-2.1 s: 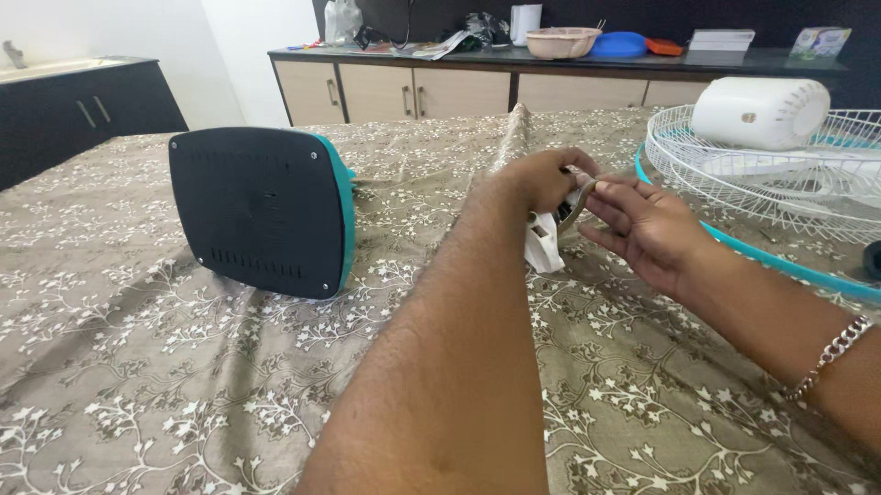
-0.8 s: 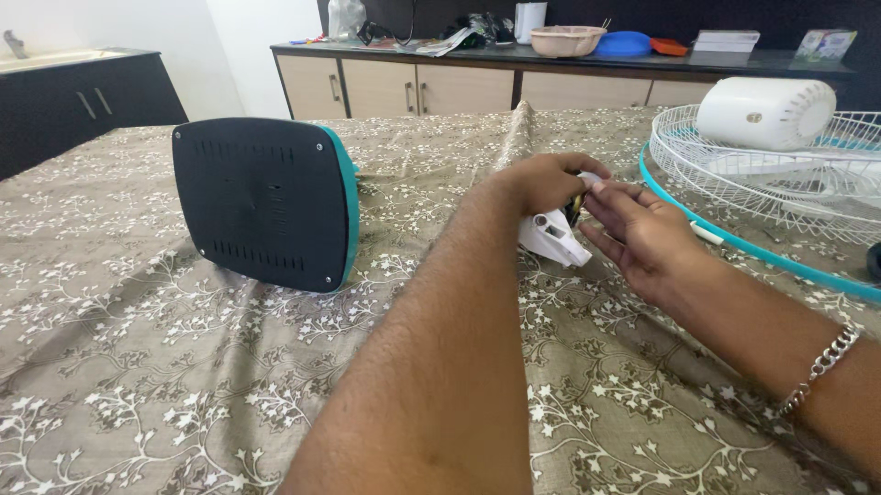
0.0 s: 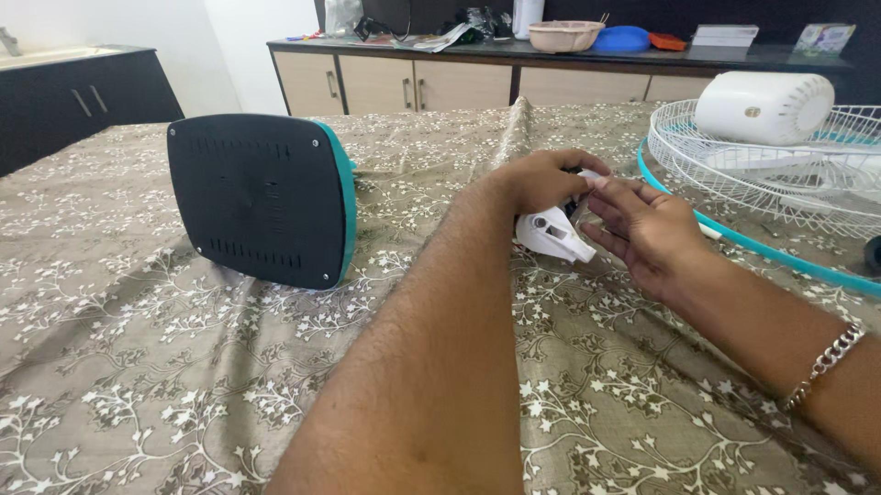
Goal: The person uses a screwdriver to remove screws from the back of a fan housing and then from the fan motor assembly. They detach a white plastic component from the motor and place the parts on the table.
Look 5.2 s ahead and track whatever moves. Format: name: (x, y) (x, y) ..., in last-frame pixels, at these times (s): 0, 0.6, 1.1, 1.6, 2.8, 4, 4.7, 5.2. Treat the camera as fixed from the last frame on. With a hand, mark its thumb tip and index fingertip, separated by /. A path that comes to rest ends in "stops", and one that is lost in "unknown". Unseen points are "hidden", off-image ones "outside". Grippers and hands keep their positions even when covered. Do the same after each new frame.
green screwdriver: hidden hidden hidden hidden hidden hidden (647, 217) (697, 132)
left hand: (594, 186)/(607, 172) (602, 212)/(603, 176) (599, 203)/(604, 177) (602, 199)/(604, 177) (600, 193)/(598, 173) stops
right hand: (606, 186)/(602, 187) (617, 198)/(612, 195) (616, 192)/(610, 191) (607, 196)/(607, 190) (604, 187)/(601, 195) (631, 167)/(610, 189) (651, 229)/(654, 227) (687, 137)/(704, 127)

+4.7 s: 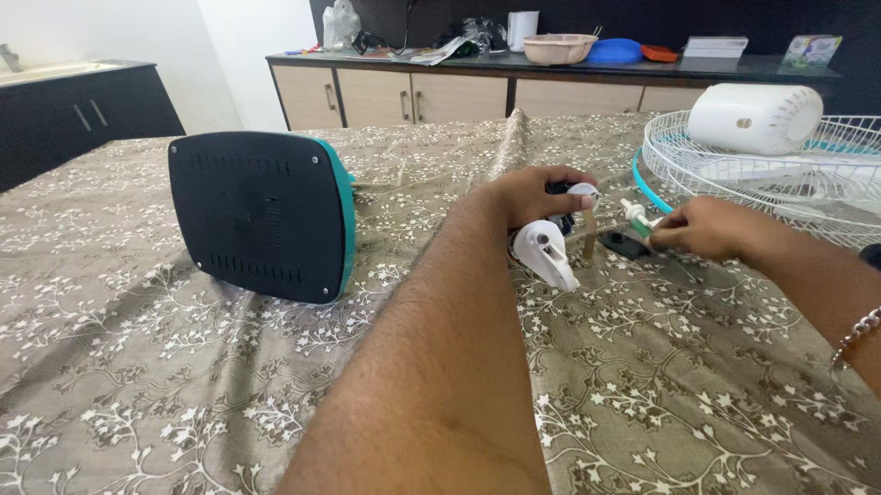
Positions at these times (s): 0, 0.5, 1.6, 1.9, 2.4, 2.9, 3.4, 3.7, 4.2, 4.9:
green screwdriver: (643, 228) (687, 148) (657, 195) (660, 193) (650, 193) (648, 191) (646, 190) (641, 187) (637, 178) (637, 172)
right hand: (647, 240)/(650, 238) (678, 153)/(694, 143) (637, 200)/(671, 178) (639, 197)/(674, 176) (630, 202)/(662, 179) (626, 197)/(666, 166) (646, 200)/(657, 168) (631, 199)/(647, 152) (652, 182)/(651, 138) (628, 175)/(637, 134)

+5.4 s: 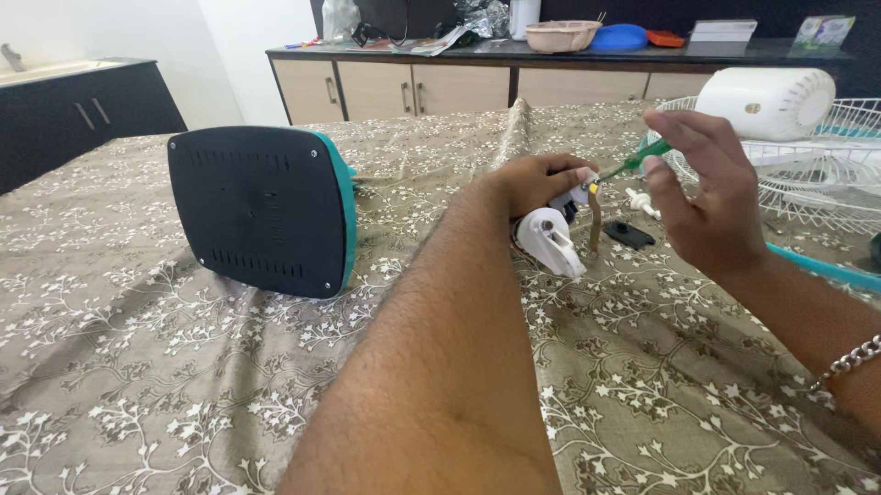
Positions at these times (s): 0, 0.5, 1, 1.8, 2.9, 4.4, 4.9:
green screwdriver: (639, 158) (640, 154) (639, 155) (637, 166) (627, 179) (629, 202) (638, 208)
curved metal link arm: (595, 219) (583, 209) (583, 209) (585, 210) (582, 210) (578, 212) (579, 195)
left hand: (588, 173)/(595, 168) (588, 170)/(593, 168) (588, 173)/(595, 167) (592, 175)/(596, 171) (582, 172)/(586, 168) (597, 199)/(597, 173) (594, 207)/(595, 173)
right hand: (652, 164)/(652, 121) (660, 160)/(654, 124) (650, 161)/(648, 125) (638, 172)/(646, 137) (609, 188)/(608, 172) (590, 215)/(585, 221) (610, 219)/(600, 207)

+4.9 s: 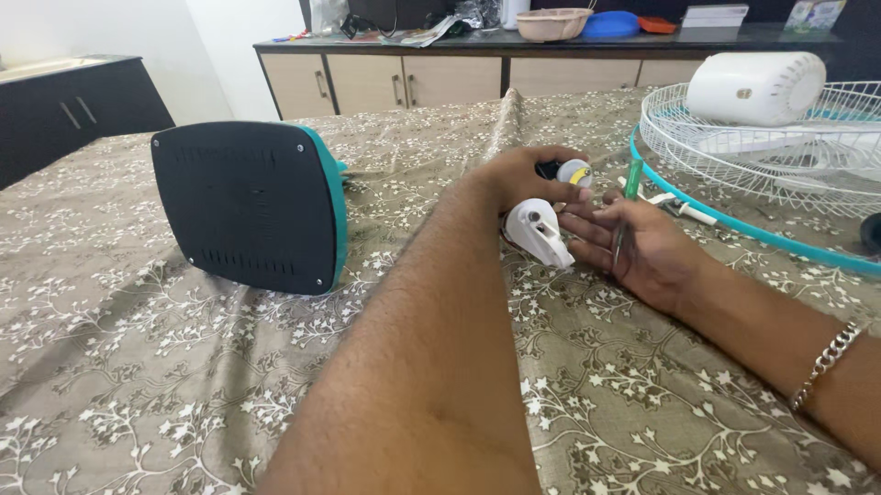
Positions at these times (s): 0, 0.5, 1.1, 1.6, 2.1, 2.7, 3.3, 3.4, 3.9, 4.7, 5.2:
green screwdriver: (629, 199) (635, 192) (659, 169) (655, 175) (641, 166) (636, 155) (641, 150) (647, 153) (657, 155) (636, 155) (626, 157)
right hand: (602, 211)/(591, 199) (634, 182)/(617, 198) (638, 171)/(637, 164) (631, 178)/(632, 172) (617, 176)/(648, 126) (621, 165)/(634, 147) (642, 153)/(658, 99) (644, 155)/(647, 125) (656, 160)/(664, 145) (641, 168)/(642, 122) (637, 160)/(623, 134)

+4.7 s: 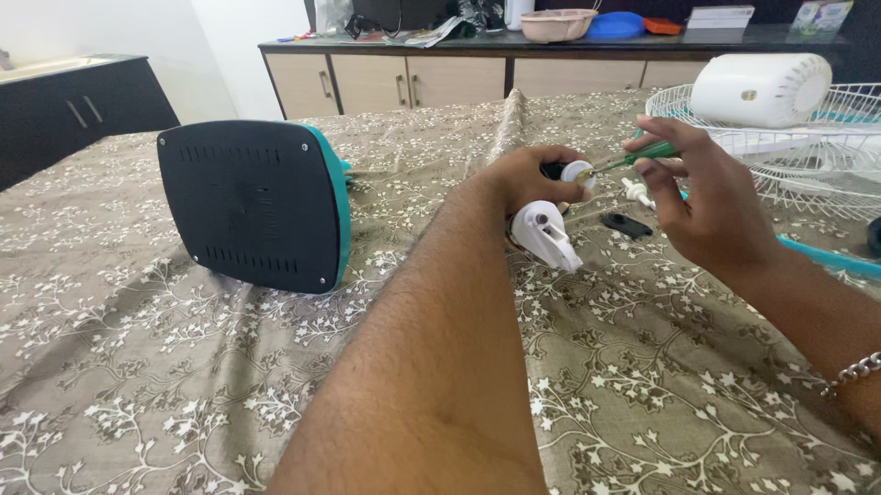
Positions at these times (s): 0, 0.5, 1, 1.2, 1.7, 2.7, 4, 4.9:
fan motor assembly with white bracket: (544, 206) (545, 207) (545, 208) (546, 209) (555, 219) (546, 218) (531, 219) (523, 215)
green screwdriver: (639, 155) (629, 158) (637, 149) (653, 136) hidden hidden hidden (673, 236)
curved metal link arm: (570, 194) (570, 193) (570, 195) (571, 196) (594, 218) (579, 238) hidden hidden
left hand: (589, 200)/(586, 167) (588, 199)/(587, 169) (586, 200)/(584, 167) (589, 204)/(590, 168) (591, 241)/(619, 185) (511, 188)/(444, 197) (481, 223)/(486, 192) (568, 236)/(501, 181)
right hand: (644, 168)/(645, 122) (640, 160)/(627, 133) (644, 150)/(648, 125) (656, 121)/(670, 106) (664, 188)/(677, 178) (624, 210)/(612, 181) (602, 261)/(599, 245) (685, 177)/(695, 177)

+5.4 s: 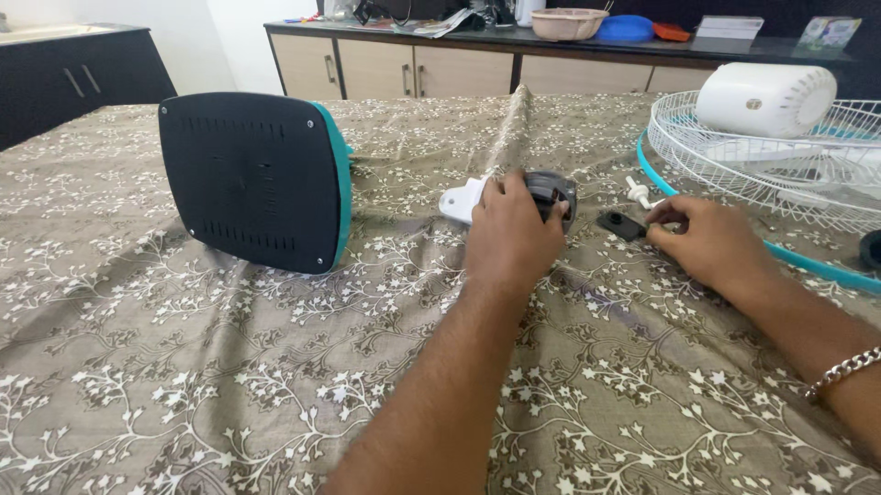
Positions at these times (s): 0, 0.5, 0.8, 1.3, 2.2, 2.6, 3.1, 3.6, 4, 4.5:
fan motor assembly with white bracket: (530, 203) (559, 203) (568, 196) (562, 201) stops
small black plastic cover: (621, 226) (620, 222) (635, 212) (617, 178) (532, 198) (529, 197) (529, 196) (536, 199) (534, 201) (540, 210)
left hand: (566, 207)/(516, 175) (569, 203)/(547, 168) (568, 190)/(550, 152) (547, 179)/(533, 191) (524, 210)/(527, 184) (518, 207)/(522, 188) (529, 213)/(522, 177) (547, 217)/(521, 180) (547, 225)/(537, 183) (549, 244)/(542, 190)
right hand: (651, 234)/(650, 218) (626, 232)/(656, 213) (631, 232)/(657, 222) (622, 207)/(638, 198) (581, 228)/(588, 210) (573, 239)/(581, 222) (569, 242)/(560, 211) (624, 185)/(626, 179) (647, 185)/(650, 167) (590, 233)/(597, 209)

